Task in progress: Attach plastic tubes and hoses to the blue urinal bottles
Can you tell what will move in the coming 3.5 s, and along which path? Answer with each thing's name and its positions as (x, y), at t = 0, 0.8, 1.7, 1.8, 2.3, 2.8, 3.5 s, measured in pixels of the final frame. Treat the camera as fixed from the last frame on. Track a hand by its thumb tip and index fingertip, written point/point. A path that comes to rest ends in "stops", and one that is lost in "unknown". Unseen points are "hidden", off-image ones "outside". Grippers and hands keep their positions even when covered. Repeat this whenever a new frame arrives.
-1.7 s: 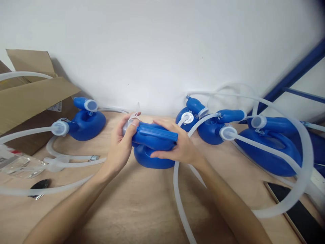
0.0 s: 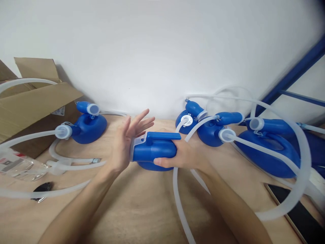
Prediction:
blue receiver cup with handle: (155, 149) (164, 147) (167, 153) (167, 149) (164, 139) (168, 144) (168, 143)
clear plastic lid with strap: (133, 148) (142, 148) (146, 152) (146, 150) (148, 141) (155, 142) hidden
left hand: (128, 112)/(149, 110) (136, 107)/(164, 112) (155, 122)/(174, 131) (157, 123)/(172, 130) (158, 124)/(161, 120) (169, 138)/(170, 137) (164, 130)/(160, 142)
right hand: (153, 159)/(146, 135) (160, 156)/(154, 130) (162, 161)/(156, 137) (162, 156)/(155, 135) (164, 142)/(171, 112) (168, 140)/(168, 134) (172, 135)/(168, 134)

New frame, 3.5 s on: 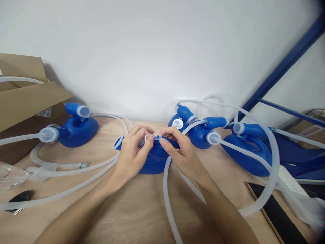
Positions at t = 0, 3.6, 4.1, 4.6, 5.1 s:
blue urinal bottle: (152, 164) (144, 160) stops
blue receiver cup with handle: (157, 146) (149, 135) stops
translucent hose with cap: (84, 171) hidden hidden (55, 210) (72, 207)
right hand: (161, 138)/(157, 138) (147, 149)/(140, 142) stops

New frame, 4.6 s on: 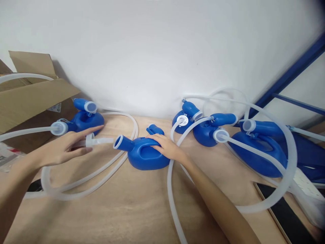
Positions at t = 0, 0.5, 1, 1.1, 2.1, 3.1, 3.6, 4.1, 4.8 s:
blue urinal bottle: (147, 155) (148, 155) (149, 155) (149, 156) (147, 157) (152, 143) (149, 168) (135, 181) (127, 175)
translucent hose with cap: (66, 197) (81, 195) (90, 196) (90, 197) (72, 170) (72, 165) (41, 168) (53, 165) (133, 120)
left hand: (98, 143)/(99, 127) (130, 141)/(126, 122) (132, 142)/(133, 127) (132, 140)/(133, 128) (132, 141)/(137, 136) (78, 168)/(92, 155) (120, 136)/(119, 132) (141, 125)/(138, 126) (139, 121)/(134, 102)
right hand: (150, 144)/(144, 137) (151, 144)/(143, 138) (153, 144)/(144, 138) (153, 144)/(145, 137) (138, 153)/(134, 144) (156, 127)/(151, 120) (143, 154)/(135, 146) (134, 170)/(126, 158) (132, 163)/(122, 158)

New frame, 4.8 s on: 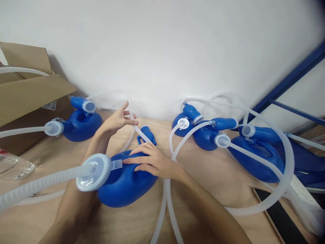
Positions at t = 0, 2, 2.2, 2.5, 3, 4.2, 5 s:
blue urinal bottle: (126, 180) (155, 160) stops
blue receiver cup with handle: (147, 134) (149, 125) (168, 109) (198, 114) (205, 112) (190, 116) (191, 121)
clear plastic lid with strap: hidden hidden hidden (219, 107) (227, 111) (214, 113) (217, 119)
translucent hose with cap: (133, 122) (101, 121) (102, 103) (145, 118) (149, 116) (151, 122) (146, 123)
left hand: (140, 124)/(135, 103) (94, 98)/(81, 78) (107, 107)/(103, 84) (138, 116)/(141, 110) (142, 116)/(146, 113) (156, 122)/(155, 120) (153, 124)/(156, 121)
right hand: (132, 168)/(122, 162) (147, 127)/(155, 117) (168, 111)/(170, 107) (198, 110)/(201, 107) (209, 107)/(214, 100) (193, 116)/(195, 102) (186, 133)/(211, 106)

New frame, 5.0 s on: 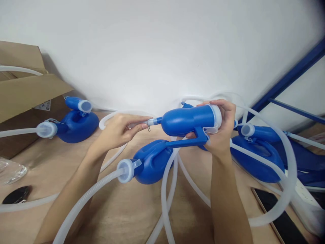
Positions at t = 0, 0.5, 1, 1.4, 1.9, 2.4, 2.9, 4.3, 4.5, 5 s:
blue receiver cup with handle: (189, 121) (198, 120) (192, 119) (189, 119) (189, 122) (189, 127) (191, 121) (197, 124) (198, 120) (176, 135)
clear plastic lid with strap: (216, 119) (227, 117) (218, 116) (212, 116) (214, 119) (218, 125) (219, 122) (227, 126) (224, 121) (199, 133)
translucent hose with cap: (142, 123) (138, 122) (144, 121) (144, 123) (112, 132) (110, 135) (106, 125) (125, 119) (125, 117) (96, 196)
left hand: (150, 124)/(153, 121) (149, 121)/(147, 123) (149, 124)/(150, 120) (150, 126)/(149, 124) (153, 128)/(146, 131) (156, 129)/(145, 137) (157, 123)/(154, 123) (161, 122)/(152, 142) (156, 121)/(149, 137) (152, 133)/(152, 139)
right hand: (184, 133)/(211, 104) (191, 132)/(220, 102) unknown

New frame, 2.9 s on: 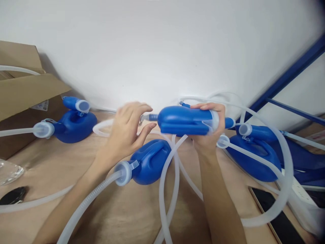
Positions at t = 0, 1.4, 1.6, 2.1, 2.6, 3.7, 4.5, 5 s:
blue urinal bottle: (150, 162) (150, 162) (150, 162) (150, 162) (148, 164) (147, 152) (158, 136) (159, 139)
blue receiver cup with handle: (186, 121) (194, 123) (195, 120) (173, 135) (170, 148) (158, 129) (156, 113) (165, 119)
clear plastic lid with strap: (214, 121) (224, 125) (222, 121) (197, 132) (186, 154) (165, 137) (167, 114) (176, 123)
translucent hose with cap: (104, 125) (123, 119) (124, 117) (93, 197) (95, 202) (55, 209) (100, 204) (92, 222)
blue urinal bottle with cup and hose: (75, 126) (75, 126) (75, 126) (75, 126) (75, 126) (75, 126) (75, 126) (100, 131)
left hand: (154, 123)/(151, 122) (158, 122)/(150, 142) (153, 121)/(146, 136) (150, 133)/(150, 139) (154, 138)/(157, 136) (125, 111)/(128, 106) (80, 115)/(54, 115) unknown
right hand: (184, 130)/(203, 111) (183, 138)/(208, 117) (184, 130)/(206, 108) (175, 154)/(185, 106) (170, 145)/(163, 126) (164, 137)/(161, 126) (165, 120)/(163, 118) (177, 109)/(176, 106)

